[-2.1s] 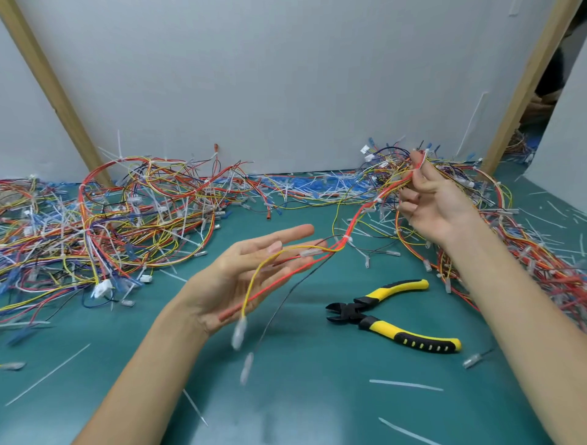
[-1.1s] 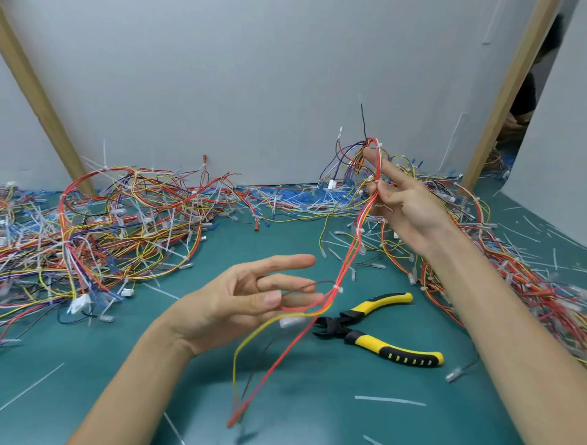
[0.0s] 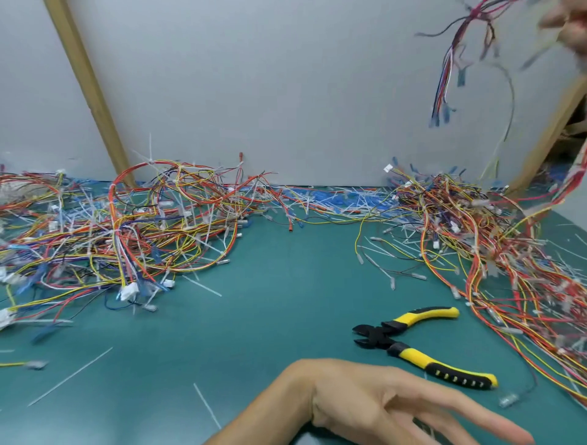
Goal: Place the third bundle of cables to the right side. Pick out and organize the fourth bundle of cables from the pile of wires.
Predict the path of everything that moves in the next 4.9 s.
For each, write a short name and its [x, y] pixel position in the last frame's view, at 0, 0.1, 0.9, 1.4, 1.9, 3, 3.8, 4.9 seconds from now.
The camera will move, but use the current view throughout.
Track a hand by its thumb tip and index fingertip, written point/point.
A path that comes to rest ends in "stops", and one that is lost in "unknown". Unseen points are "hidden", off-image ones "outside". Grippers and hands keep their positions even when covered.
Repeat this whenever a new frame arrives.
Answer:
tied bundle of red, yellow and black cables: hidden hidden [466, 230] [492, 236] [492, 236] [492, 236] [492, 236] hidden
multicolored cable bundle with white ties and connectors: [152, 162] [152, 162] [152, 162] [152, 162] [177, 171] [310, 235] [441, 246] [433, 165]
red and yellow cable bundle with red terminal: hidden hidden hidden hidden hidden hidden [287, 282] [276, 247]

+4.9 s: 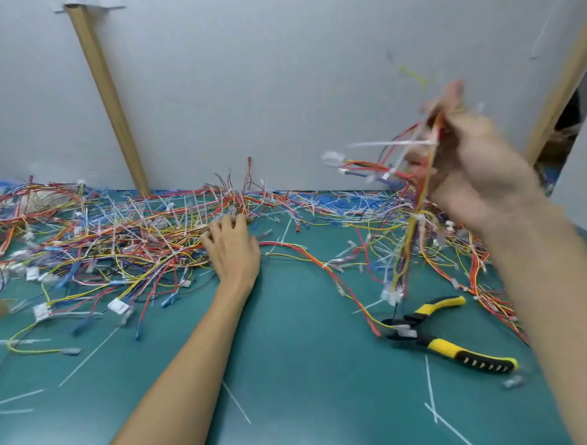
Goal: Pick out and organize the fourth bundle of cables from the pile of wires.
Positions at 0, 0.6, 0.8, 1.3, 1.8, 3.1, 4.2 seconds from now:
multicolored cable bundle with white ties and connectors: [427, 165] [362, 178] [339, 166] [403, 169] [401, 191] [362, 281] [382, 275]
red and yellow cable bundle with red terminal: [284, 246] [299, 249] [299, 249] [315, 284] [316, 289] [298, 265] [297, 265]
left hand: [251, 235]/[247, 221] [377, 290]/[360, 271] [353, 270]/[339, 260] [300, 243]/[308, 245] [301, 240]/[305, 245] [289, 235]/[255, 221] [284, 255]/[282, 255]
right hand: [448, 84]/[428, 114] [388, 155]/[377, 159] [371, 151]/[360, 152] [430, 114]/[410, 138] [404, 160]/[392, 182] [330, 254]/[321, 242] [380, 236]/[380, 228]

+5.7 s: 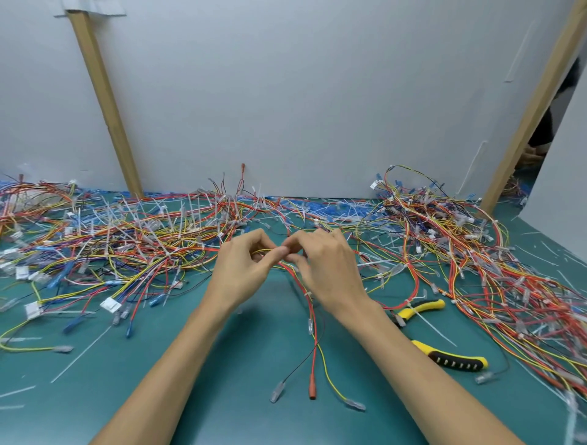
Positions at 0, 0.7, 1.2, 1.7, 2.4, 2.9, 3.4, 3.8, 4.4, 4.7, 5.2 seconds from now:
multicolored cable bundle with white ties and connectors: [376, 284] [377, 285] [378, 285] [379, 271] [340, 278] [350, 287] [351, 291] stops
left hand: [284, 246]/[277, 258] [277, 272]/[262, 283] [291, 272]/[280, 288] [289, 303]/[273, 323] [296, 235]/[296, 244] [299, 256]/[291, 266] [280, 258]/[274, 268] [277, 254]/[266, 266] [285, 250]/[284, 254] [289, 258]/[286, 264] [297, 251]/[295, 259]
right hand: [284, 254]/[287, 247] [289, 255]/[291, 251] [298, 252]/[306, 255] [319, 244]/[304, 232] [328, 218]/[327, 224] [345, 245]/[346, 255] [339, 248]/[341, 250] [349, 240]/[348, 245] [335, 260]/[332, 244] stops

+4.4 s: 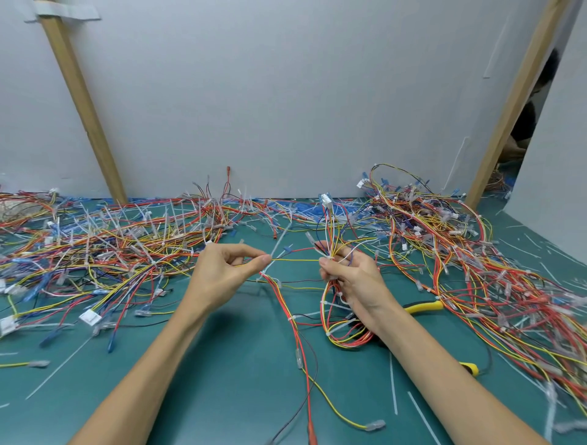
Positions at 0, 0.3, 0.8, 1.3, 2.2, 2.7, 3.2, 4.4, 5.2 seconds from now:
multicolored cable bundle with white ties and connectors: [332, 292] [333, 291] [333, 293] [330, 292] [325, 300] [327, 299] [325, 298] [324, 189] [307, 290]
left hand: [268, 253]/[267, 257] [272, 261]/[269, 267] [280, 254]/[278, 262] [273, 255]/[266, 269] [306, 263]/[304, 271] [305, 270]/[295, 283] [309, 269]/[298, 282] [316, 165]/[322, 171] [306, 267]/[303, 241]
right hand: [318, 261]/[315, 245] [319, 260]/[316, 245] [319, 262]/[316, 248] [316, 261]/[315, 248] [313, 269]/[311, 263] [307, 272]/[309, 267] [312, 268]/[313, 265] [339, 129]/[338, 134] [315, 269]/[313, 277]

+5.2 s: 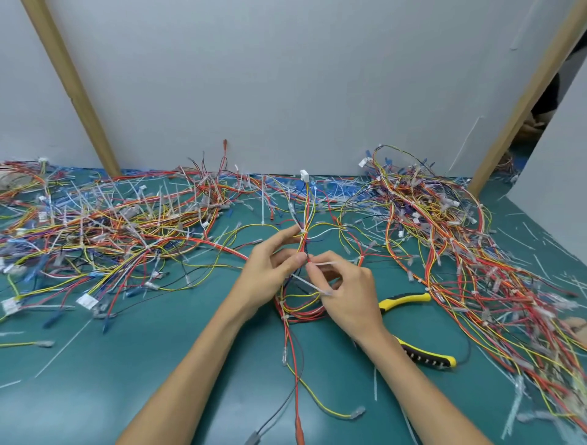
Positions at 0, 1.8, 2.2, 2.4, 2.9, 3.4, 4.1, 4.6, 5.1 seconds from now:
multicolored cable bundle with white ties and connectors: [301, 280] [306, 271] [313, 275] [307, 275] [306, 270] [296, 270] [311, 267] [317, 228] [323, 257]
right hand: [310, 262]/[308, 268] [315, 261]/[324, 269] [318, 255]/[321, 263] [318, 255]/[323, 262] [333, 250]/[327, 258] [297, 267]/[312, 286] [332, 242]/[317, 250] [361, 257]/[360, 257] [314, 272]/[328, 282]

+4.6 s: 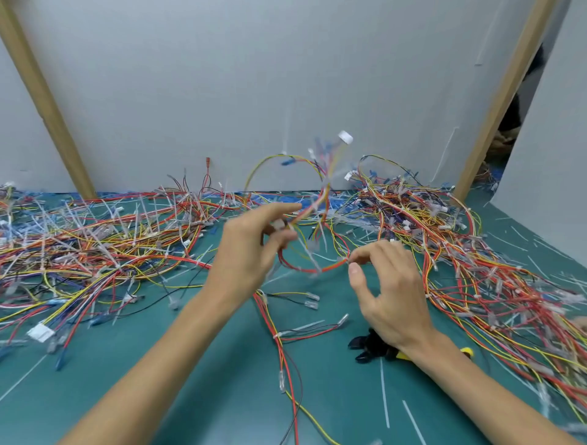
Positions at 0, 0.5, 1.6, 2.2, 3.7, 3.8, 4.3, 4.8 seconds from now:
multicolored cable bundle with white ties and connectors: [307, 234] [315, 266] [303, 269] [282, 252] [288, 265] [286, 258] [281, 251] [277, 248]
left hand: [293, 235]/[298, 212] [302, 269]/[299, 256] [285, 254]/[283, 250] [250, 227]/[255, 218] [265, 275]/[267, 278] [266, 266]/[266, 270] [259, 255]/[256, 262] [252, 255]/[247, 256]
right hand: [356, 262]/[355, 263] [306, 283]/[322, 293] [303, 281]/[321, 315] [306, 287]/[310, 261] [301, 293]/[298, 278] [309, 291]/[307, 277] [328, 280]/[324, 274] [328, 278]/[329, 276]

